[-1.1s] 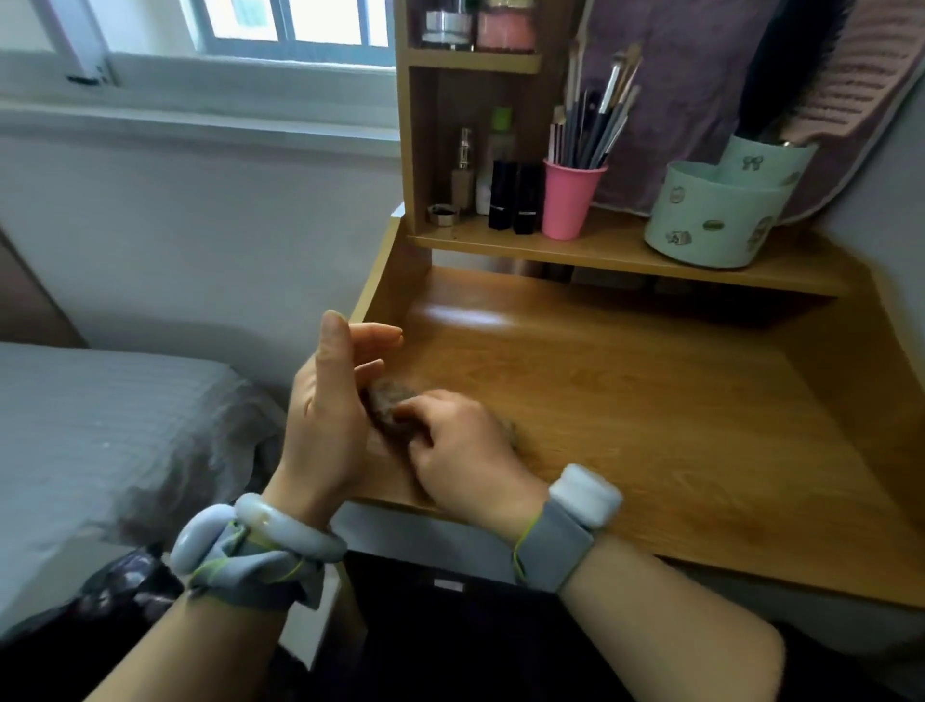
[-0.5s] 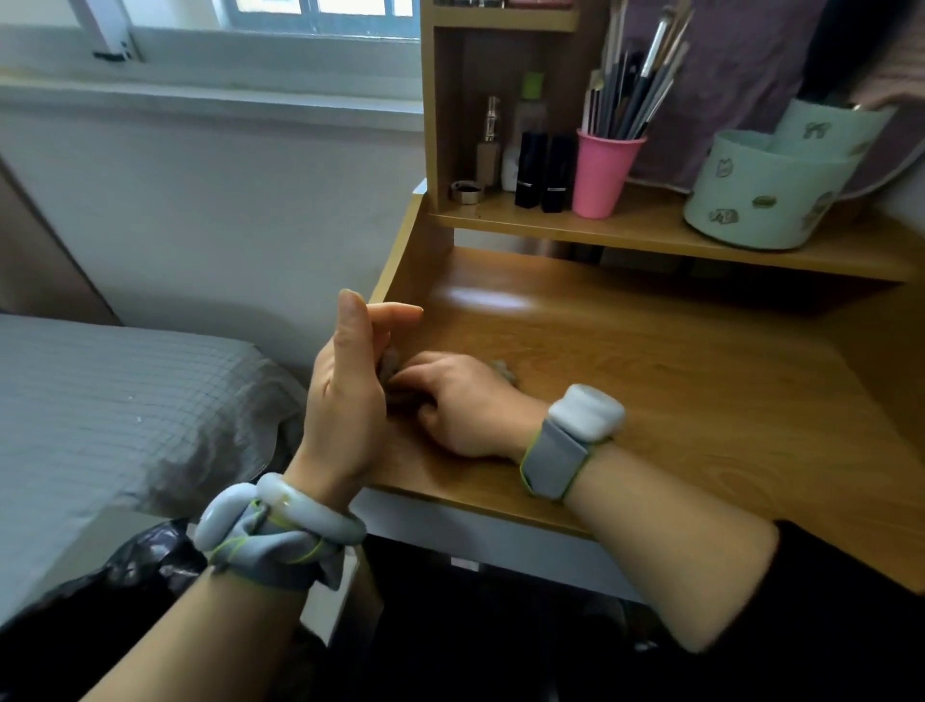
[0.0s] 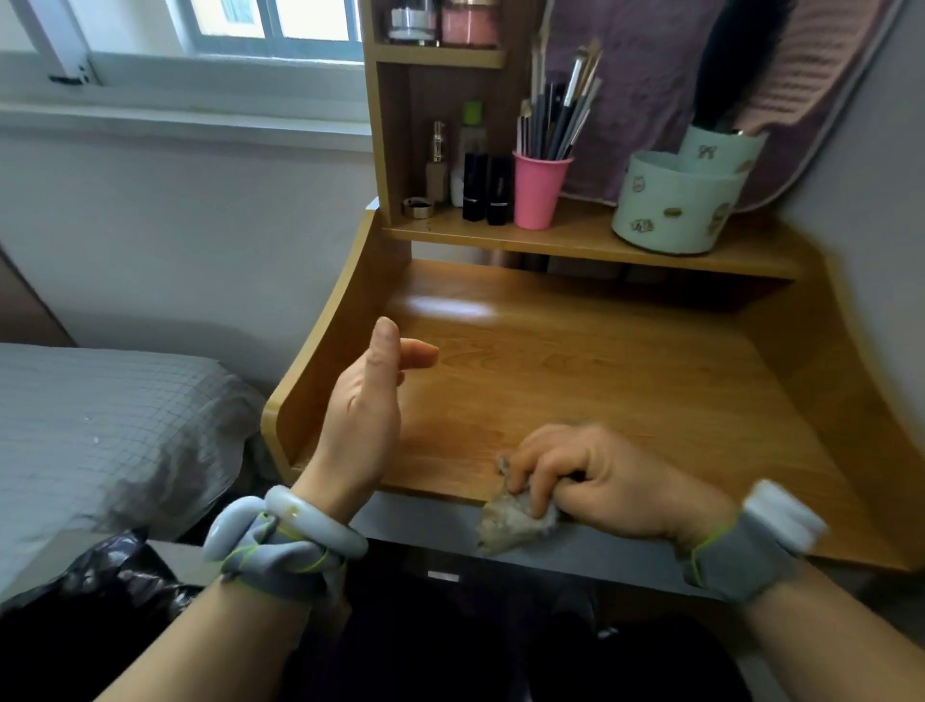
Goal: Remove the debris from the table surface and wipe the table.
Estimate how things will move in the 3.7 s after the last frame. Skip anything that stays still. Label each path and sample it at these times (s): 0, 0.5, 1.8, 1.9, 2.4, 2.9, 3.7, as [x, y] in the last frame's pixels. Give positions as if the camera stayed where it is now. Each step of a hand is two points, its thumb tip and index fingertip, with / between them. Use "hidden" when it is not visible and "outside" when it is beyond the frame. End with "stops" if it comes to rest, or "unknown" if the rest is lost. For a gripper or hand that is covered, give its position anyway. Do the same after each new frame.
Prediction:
small gray wiping cloth: [512, 518] [613, 370] [620, 300] [658, 304] [739, 352] [552, 427] [765, 409]
left hand: [371, 319]/[438, 351] [507, 349]/[524, 383] [471, 351]/[470, 343] [475, 354]/[474, 347] [486, 359]/[492, 359] [489, 363]/[496, 370] [495, 368]/[501, 380]
right hand: [557, 492]/[527, 513] [634, 388]/[615, 360] [630, 323]/[610, 290] [663, 327]/[645, 292] [739, 380]/[734, 354] [540, 473]/[521, 441] [795, 445]/[755, 407]

